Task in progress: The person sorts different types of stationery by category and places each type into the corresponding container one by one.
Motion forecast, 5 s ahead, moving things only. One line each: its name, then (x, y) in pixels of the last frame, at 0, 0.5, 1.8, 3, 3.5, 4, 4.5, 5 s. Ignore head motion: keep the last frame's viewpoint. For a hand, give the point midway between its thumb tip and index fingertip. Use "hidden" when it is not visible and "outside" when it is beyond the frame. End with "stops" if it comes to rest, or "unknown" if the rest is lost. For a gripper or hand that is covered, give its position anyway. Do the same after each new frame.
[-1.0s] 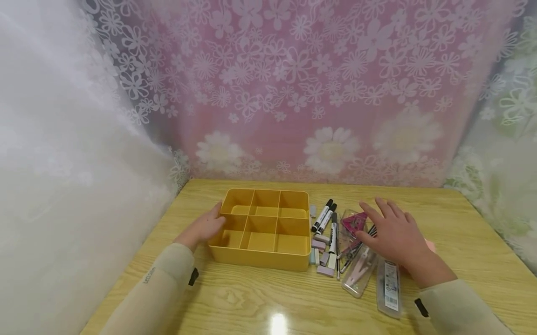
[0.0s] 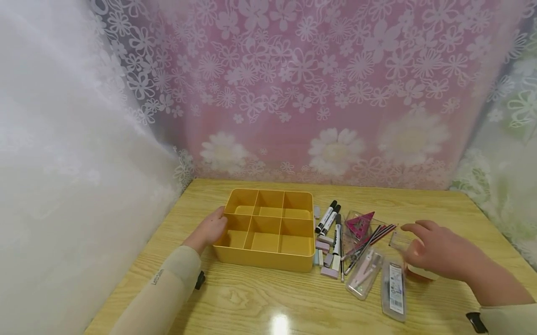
pink and yellow sticky note pad: (418, 264) (417, 262) (390, 234) (263, 196) (239, 195) (239, 206) (241, 209) (245, 205)
right hand: (407, 243) (416, 251) (385, 225) (264, 190) (241, 189) (242, 206) (248, 212) (265, 202)

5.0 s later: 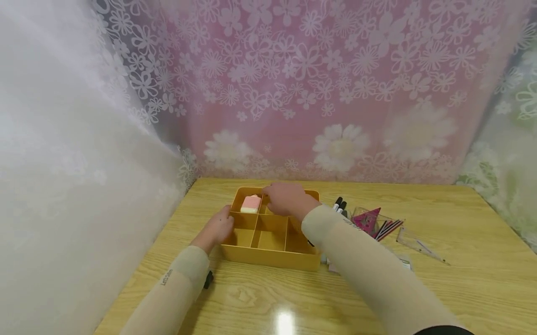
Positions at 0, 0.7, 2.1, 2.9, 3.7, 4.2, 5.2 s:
clear case with pink compass: (379, 261) (379, 261) (369, 271) (371, 263) (367, 240) (335, 202) (246, 204)
right hand: (271, 200) (327, 201) (378, 258) (376, 244) (366, 220) (338, 182) (252, 186)

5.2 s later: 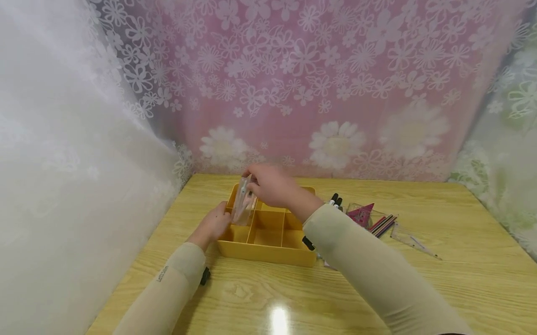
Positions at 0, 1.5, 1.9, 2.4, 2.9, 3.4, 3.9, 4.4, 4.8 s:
clear case with pink compass: (243, 200) (240, 222) stops
clear case with barcode label: (397, 283) (397, 283) (397, 283) (397, 283) (397, 283) (398, 282) (395, 277) (389, 262) (364, 243)
right hand: (249, 182) (270, 199) (296, 202) (348, 219) (384, 241) (392, 257) (390, 254) (385, 236) (364, 215)

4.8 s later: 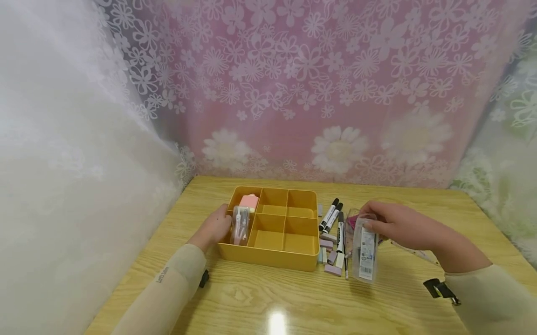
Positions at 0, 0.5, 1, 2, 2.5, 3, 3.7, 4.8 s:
clear case with barcode label: (365, 249) (311, 225) (264, 211) (240, 225) stops
right hand: (366, 221) (319, 201) (272, 189) (243, 206) (244, 205) (249, 211) (273, 202) (337, 196)

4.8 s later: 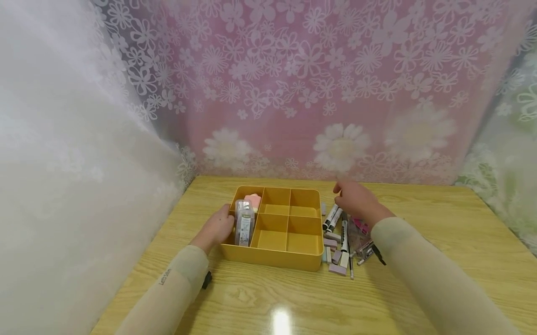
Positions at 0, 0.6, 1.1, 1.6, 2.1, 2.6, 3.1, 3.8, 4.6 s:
clear straight ruler: hidden hidden hidden (353, 234) (351, 225) (329, 227) (293, 224) (268, 222) (263, 224)
right hand: (340, 195) (349, 210) (350, 214) (352, 211) (350, 201) (331, 195) (304, 188) (275, 203) (272, 206)

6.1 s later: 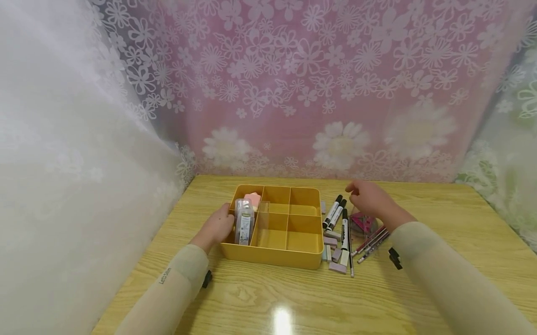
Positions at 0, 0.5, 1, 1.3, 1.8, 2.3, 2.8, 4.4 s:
right hand: (353, 194) (369, 201) (380, 208) (382, 212) (387, 214) (391, 222) (392, 219) (381, 222)

